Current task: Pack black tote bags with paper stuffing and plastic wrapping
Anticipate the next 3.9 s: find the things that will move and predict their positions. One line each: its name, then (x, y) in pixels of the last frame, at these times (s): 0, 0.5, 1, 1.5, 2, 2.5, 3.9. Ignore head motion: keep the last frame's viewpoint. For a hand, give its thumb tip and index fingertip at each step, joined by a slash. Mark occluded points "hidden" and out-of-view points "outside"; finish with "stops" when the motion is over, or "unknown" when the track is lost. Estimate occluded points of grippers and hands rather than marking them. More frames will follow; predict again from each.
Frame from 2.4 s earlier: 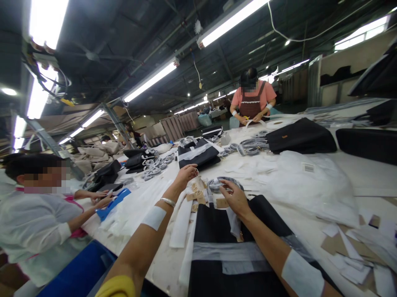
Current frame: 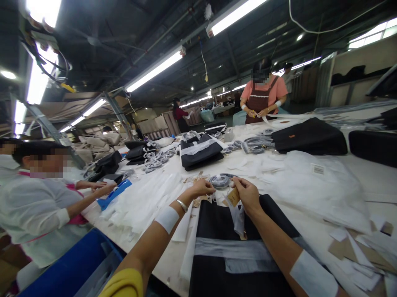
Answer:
brown paper hang tag: (234, 196) (239, 198) (240, 202) (225, 201) (228, 200) (216, 190) hidden
left hand: (216, 189)/(213, 192) (222, 189)/(218, 190) (218, 188)/(217, 188) (220, 196)/(222, 193) (206, 190)/(208, 189) (211, 189)/(210, 177) (186, 215)/(186, 207)
right hand: (234, 176)/(231, 180) (238, 174)/(234, 179) (232, 179)/(229, 184) (221, 194)/(222, 202) (222, 187)/(220, 187) (218, 194)/(215, 184) (225, 186)/(222, 184)

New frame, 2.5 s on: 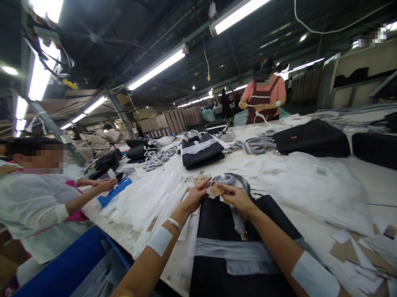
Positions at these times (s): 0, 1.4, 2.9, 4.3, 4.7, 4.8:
black tote bag with plastic wrap: (245, 249) (245, 249) (209, 145) (197, 148) stops
black tote bag: (376, 148) (376, 148) hidden outside outside outside
left hand: (212, 190)/(211, 177) (187, 215)/(187, 207) (172, 139)/(173, 138) unknown
right hand: (219, 194)/(217, 184) (227, 186)/(224, 184) unknown

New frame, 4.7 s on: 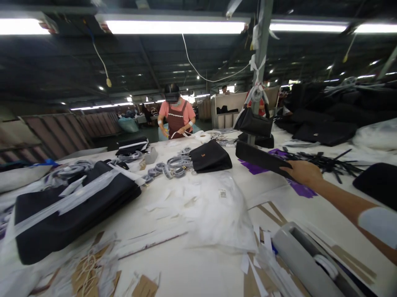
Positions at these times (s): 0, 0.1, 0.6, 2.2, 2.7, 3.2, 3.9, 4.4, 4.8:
black tote bag: (264, 159) (274, 152) (290, 120) hidden hidden hidden hidden hidden hidden
right hand: (281, 166)/(286, 168) (292, 160)/(297, 160) (345, 147)/(340, 141) unknown

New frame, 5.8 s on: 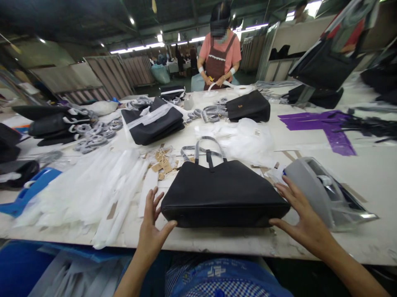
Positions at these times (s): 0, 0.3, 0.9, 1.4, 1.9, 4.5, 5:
black tote bag: (220, 196) (219, 194) (219, 201) (219, 203) (213, 203) (200, 186) (202, 182)
left hand: (175, 217)/(153, 191) (180, 213)/(174, 201) (184, 192)/(179, 192) (166, 193)/(174, 190) (163, 200)/(178, 197) (184, 208)/(188, 201) (183, 189)/(189, 195)
right hand: (268, 216)/(274, 185) (266, 213)/(265, 194) (247, 186)/(250, 186) (260, 190)/(260, 188) (236, 178)/(227, 172) (190, 179)/(191, 176) (188, 173)/(191, 171)

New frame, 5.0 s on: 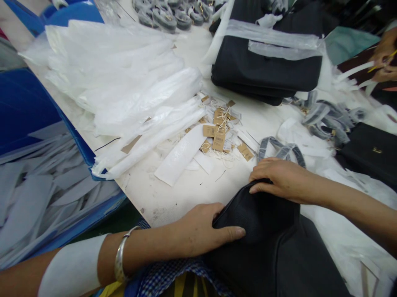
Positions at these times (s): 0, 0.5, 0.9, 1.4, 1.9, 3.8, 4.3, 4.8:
black tote bag: (276, 247) (263, 234) (274, 253) (276, 288) (262, 280) hidden hidden hidden
left hand: (242, 228)/(233, 228) (213, 208)/(207, 218) (211, 208)/(205, 218) (210, 210)/(214, 202) (229, 224)/(220, 206) unknown
right hand: (249, 190)/(251, 187) (240, 175)/(229, 168) outside/(258, 246) (254, 278)/(240, 246) outside/(317, 290) (175, 120)/(169, 113) (174, 101)/(157, 87) (165, 159)/(152, 153)

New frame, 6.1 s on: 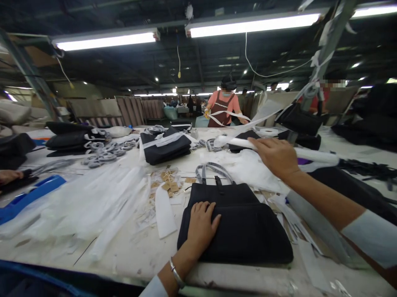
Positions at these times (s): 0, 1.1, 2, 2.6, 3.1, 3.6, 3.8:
black tote bag: (231, 224) (236, 230) (238, 226) (236, 230) (232, 233) (231, 234) (232, 237)
white plastic wrapping strip: (273, 149) (221, 191) (213, 192) hidden hidden hidden hidden
left hand: (218, 214)/(216, 203) (212, 193)/(211, 181) (161, 273)/(167, 275) (205, 215)/(203, 211) (192, 218)/(191, 215) (192, 215)/(189, 208) (190, 219)/(187, 209)
right hand: (254, 151)/(247, 142) (216, 208)/(225, 211) (216, 209)/(224, 213) (234, 214)/(238, 215) (280, 217)/(275, 214) (268, 217)/(267, 215) (270, 218)/(269, 219)

